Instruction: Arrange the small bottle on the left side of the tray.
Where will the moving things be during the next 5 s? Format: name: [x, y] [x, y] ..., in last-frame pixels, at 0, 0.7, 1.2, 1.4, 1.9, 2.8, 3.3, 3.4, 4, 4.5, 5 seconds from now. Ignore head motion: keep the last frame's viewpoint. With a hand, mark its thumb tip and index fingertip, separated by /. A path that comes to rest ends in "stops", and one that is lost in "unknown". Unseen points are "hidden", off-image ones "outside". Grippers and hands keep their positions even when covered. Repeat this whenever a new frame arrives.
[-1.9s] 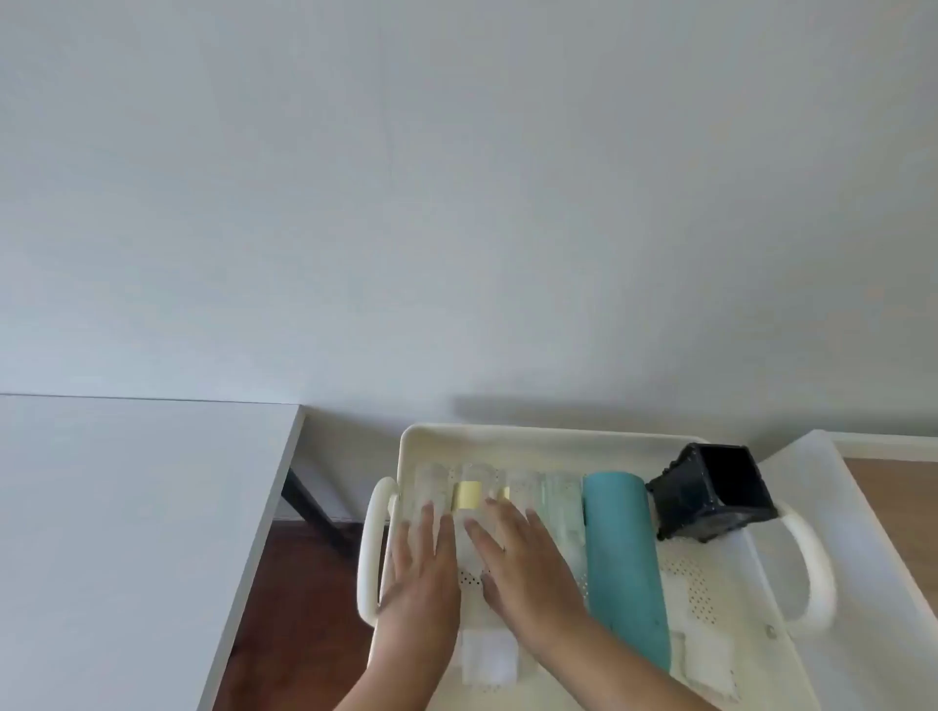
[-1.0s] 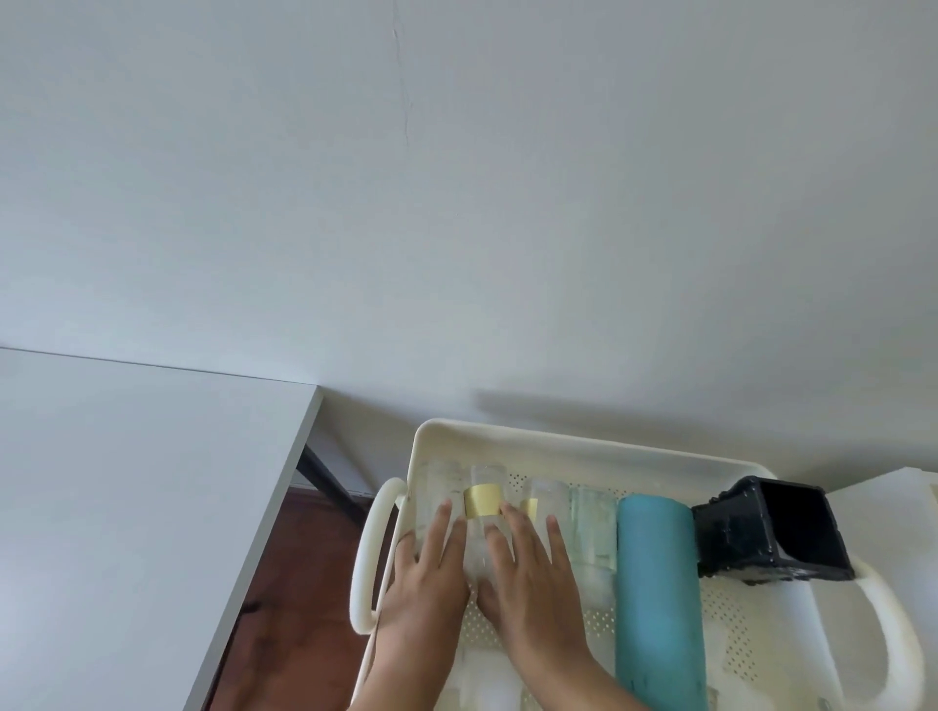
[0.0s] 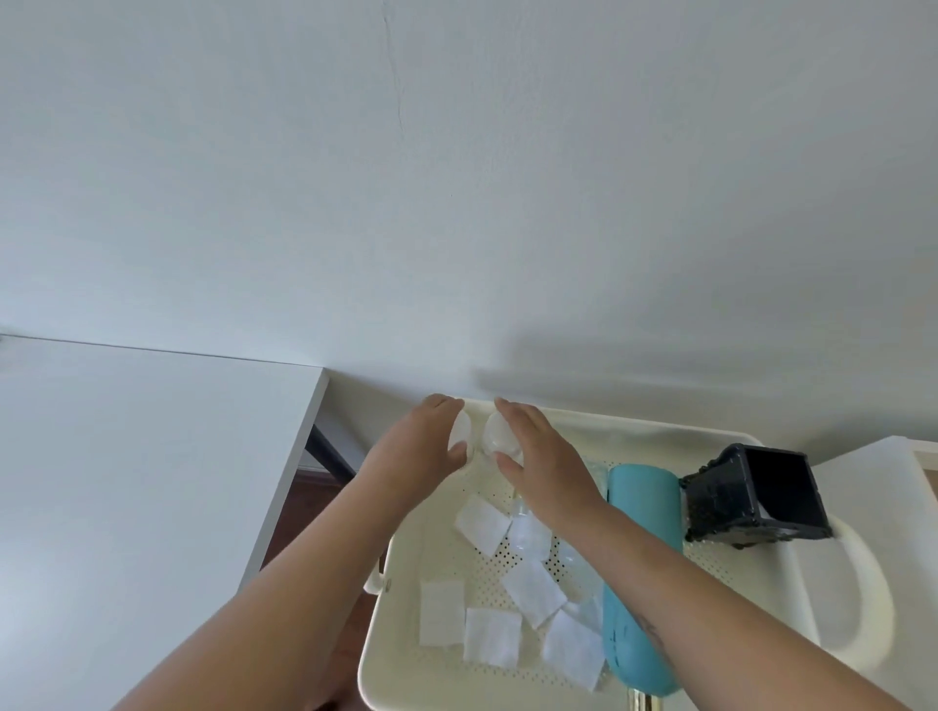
small clear bottle with white cap: [532, 484] [532, 484] [532, 484] [532, 484] [545, 502] [553, 477] [586, 458] [588, 459] [571, 444] [564, 444] [572, 442]
small greenish bottle with white cap: [594, 484] [594, 484] [594, 484] [594, 484] [593, 501] [608, 488] [616, 472] [617, 470] [597, 447] stops
left hand: [464, 440]/[461, 397] [445, 433]/[464, 389] [480, 450]/[485, 405] [528, 503]/[527, 461] [550, 557]/[531, 504] [542, 514]/[535, 475] [572, 467]/[575, 430] [574, 468]/[577, 431] [551, 446]/[566, 411] [550, 447]/[562, 406] [623, 541]/[626, 501]
right hand: [497, 449]/[499, 395] [490, 449]/[497, 394] [553, 491]/[559, 447] [570, 526]/[573, 484] [565, 575]/[570, 537] [594, 551]/[590, 520] [602, 474]/[598, 441] [604, 480]/[604, 441] [596, 465]/[601, 417] [590, 463]/[600, 412] [672, 568]/[679, 525]

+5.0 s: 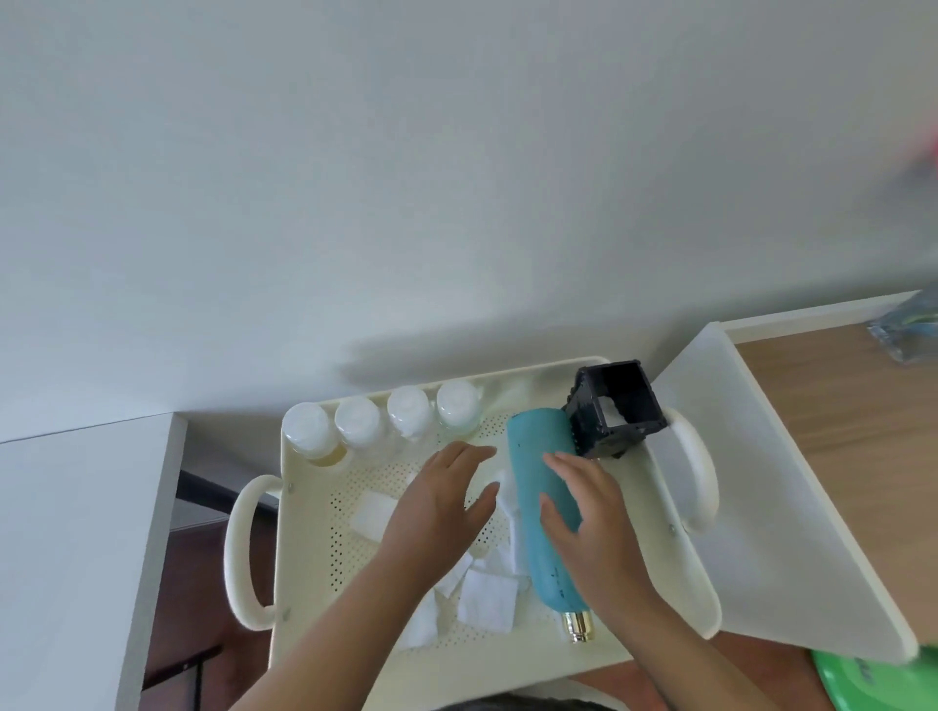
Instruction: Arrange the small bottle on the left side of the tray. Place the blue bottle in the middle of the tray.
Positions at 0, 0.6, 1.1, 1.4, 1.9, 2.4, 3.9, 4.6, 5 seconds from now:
large blue bottle with gold cap: [547, 506] [555, 507] [549, 490] [538, 460] [534, 404] [539, 388] [526, 391] [523, 383] [523, 383]
left hand: [497, 488]/[494, 450] [541, 547]/[524, 520] [536, 516]/[517, 492] [513, 473]/[524, 460] [510, 384]/[514, 376] [526, 357]/[519, 337] [534, 371]/[506, 331] [431, 429]/[424, 419] [373, 499]/[368, 483]
right hand: [545, 497]/[545, 456] [582, 534]/[588, 496] [575, 515]/[579, 477] [568, 481]/[564, 445] [569, 411]/[565, 371] [567, 384]/[578, 333] [561, 364]/[552, 335] [530, 446]/[528, 447] [452, 484]/[450, 466]

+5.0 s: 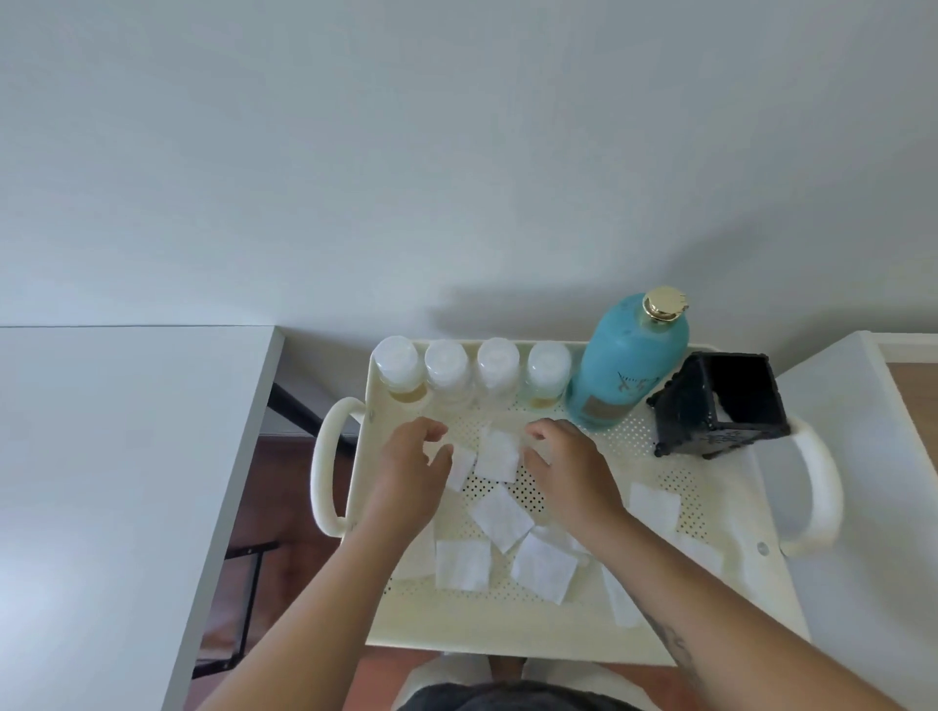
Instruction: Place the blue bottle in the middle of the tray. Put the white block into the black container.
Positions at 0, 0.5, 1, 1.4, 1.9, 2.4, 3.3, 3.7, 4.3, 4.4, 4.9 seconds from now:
white square cotton pad: [459, 466] [456, 466] [462, 441] [475, 423] [614, 418] [691, 420] [686, 421] stops
white square cotton pad: [498, 454] [496, 455] [515, 447] [542, 442] [740, 402] [747, 390] [734, 392] [730, 404] stops
left hand: [448, 443]/[444, 426] [442, 450]/[446, 422] [456, 439]/[444, 441] [476, 432]/[484, 415] [603, 423]/[605, 416] [669, 423]/[666, 415] [665, 421]/[660, 415] [661, 421]/[657, 411] [665, 414]/[669, 408] stops
right hand: [527, 445]/[527, 428] [508, 449]/[511, 433] [520, 444]/[527, 439] [564, 439]/[556, 431] [766, 378]/[740, 373] [747, 371]/[744, 364] [740, 391]/[751, 386] [748, 382]/[758, 401] [782, 389]/[767, 399] [779, 390]/[768, 402] [758, 393]/[760, 397]

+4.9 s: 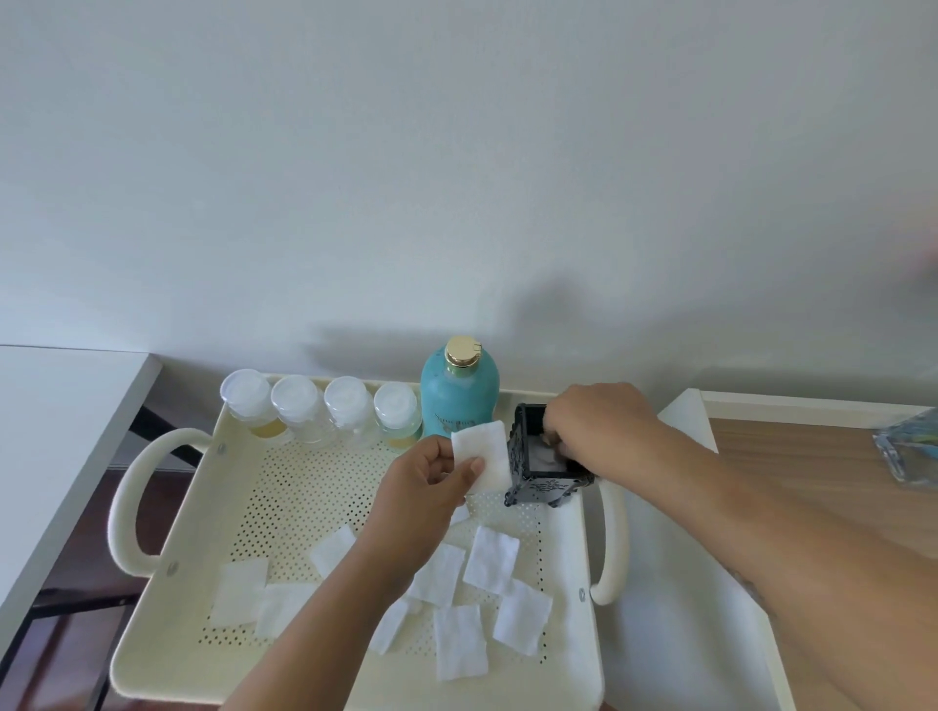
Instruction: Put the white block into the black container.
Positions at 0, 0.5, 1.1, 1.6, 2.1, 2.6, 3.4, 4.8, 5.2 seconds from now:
white square cotton pad: [481, 457] [480, 457] [487, 451] [528, 443] [551, 441] [542, 448] [543, 447] [543, 447] hidden
white square cotton pad: [284, 608] [284, 608] [284, 608] [284, 608] [284, 608] [284, 608] [284, 608] [340, 523] [528, 431]
white square cotton pad: [239, 592] [239, 592] [239, 592] [239, 592] [239, 592] [239, 592] [239, 592] hidden [348, 492]
left hand: [477, 458]/[479, 452] [476, 457]/[479, 451] [482, 450]/[486, 444] [523, 444]/[526, 439] [520, 445]/[511, 438] [523, 449]/[521, 441] [428, 470]/[430, 464] [255, 535]/[254, 533] [332, 464]/[336, 467]
right hand: [576, 440]/[577, 444] [544, 448]/[540, 450] [564, 458]/[565, 488] [547, 429]/[549, 423] [556, 436]/[579, 425] [568, 444]/[561, 445] [524, 470]/[523, 481] [371, 517]/[369, 519] [555, 428]/[559, 426]

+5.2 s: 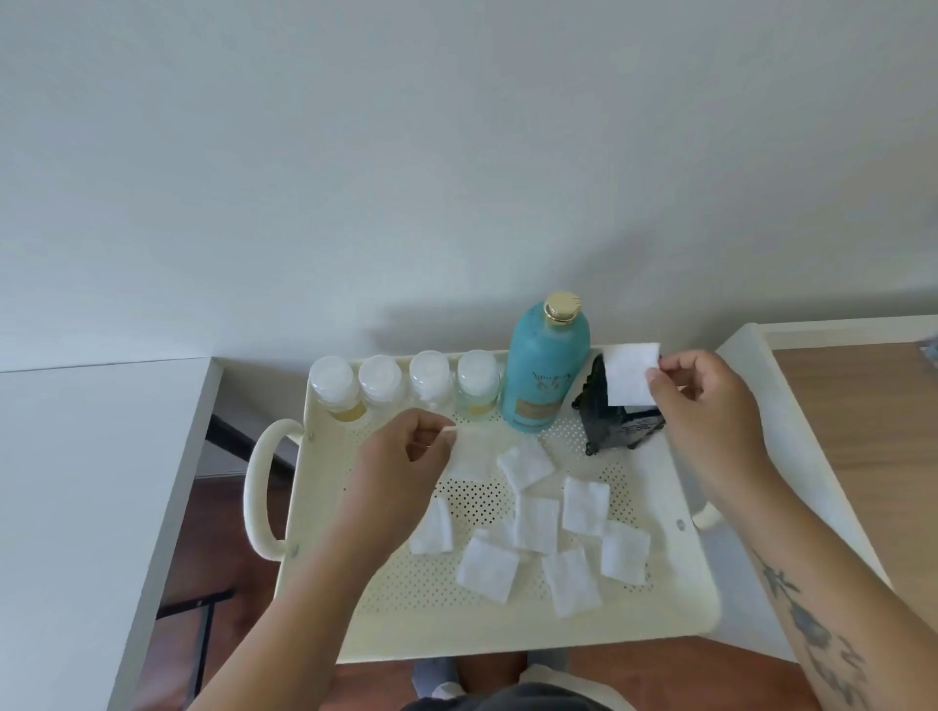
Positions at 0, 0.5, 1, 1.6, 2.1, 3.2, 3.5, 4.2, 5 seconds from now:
white square cotton pad: [632, 374] [637, 381] [636, 388] [652, 384] hidden hidden hidden hidden hidden
white square cotton pad: [469, 453] [543, 434] [572, 423] [606, 409] [649, 378] [634, 388] [635, 388] [657, 392] hidden
white square cotton pad: [432, 526] [432, 526] [432, 526] [432, 526] [432, 526] [430, 521] [432, 523] [560, 447] [633, 375]
left hand: [449, 430]/[453, 431] [512, 417]/[519, 415] [533, 413]/[538, 409] [571, 412]/[567, 412] [481, 452]/[477, 448] [434, 509]/[428, 482] [431, 509]/[427, 494] [560, 442]/[548, 438] [420, 528]/[421, 527]
right hand: [654, 369]/[656, 367] [663, 379]/[669, 378] [623, 401]/[631, 427] [627, 414]/[627, 407] [668, 359]/[662, 359] [631, 402]/[631, 412] [629, 406]/[636, 421] [585, 451]/[582, 440] [657, 373]/[666, 381]

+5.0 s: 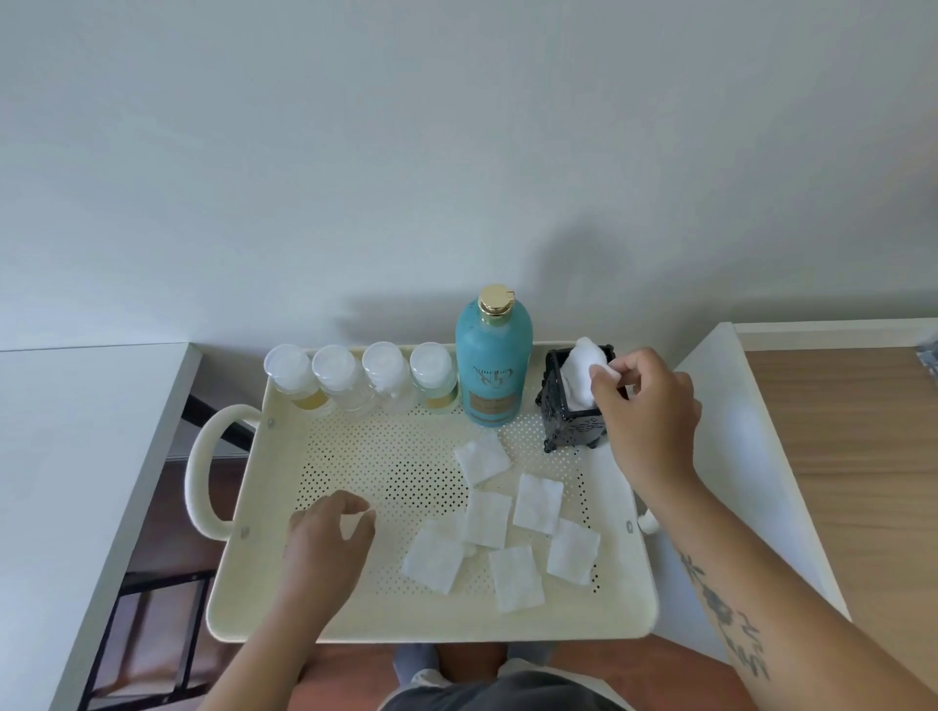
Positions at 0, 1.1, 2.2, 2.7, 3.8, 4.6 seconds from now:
white square cotton pad: [586, 372] [570, 389] hidden hidden hidden hidden
white square cotton pad: [434, 559] [436, 558] [565, 400] [590, 376] [578, 379] hidden
white square cotton pads: [487, 517] [487, 517] [487, 517] [487, 517] [445, 474] [583, 385]
left hand: [366, 517]/[367, 515] [435, 535]/[431, 537] [477, 458]/[468, 452] [450, 532]/[444, 505] [430, 473]/[426, 475] [453, 462]/[447, 458]
right hand: [602, 370]/[611, 379] [578, 401]/[584, 409] [588, 384]/[582, 381] [599, 348]/[589, 344] [575, 404]/[573, 405] [604, 375]/[599, 379]

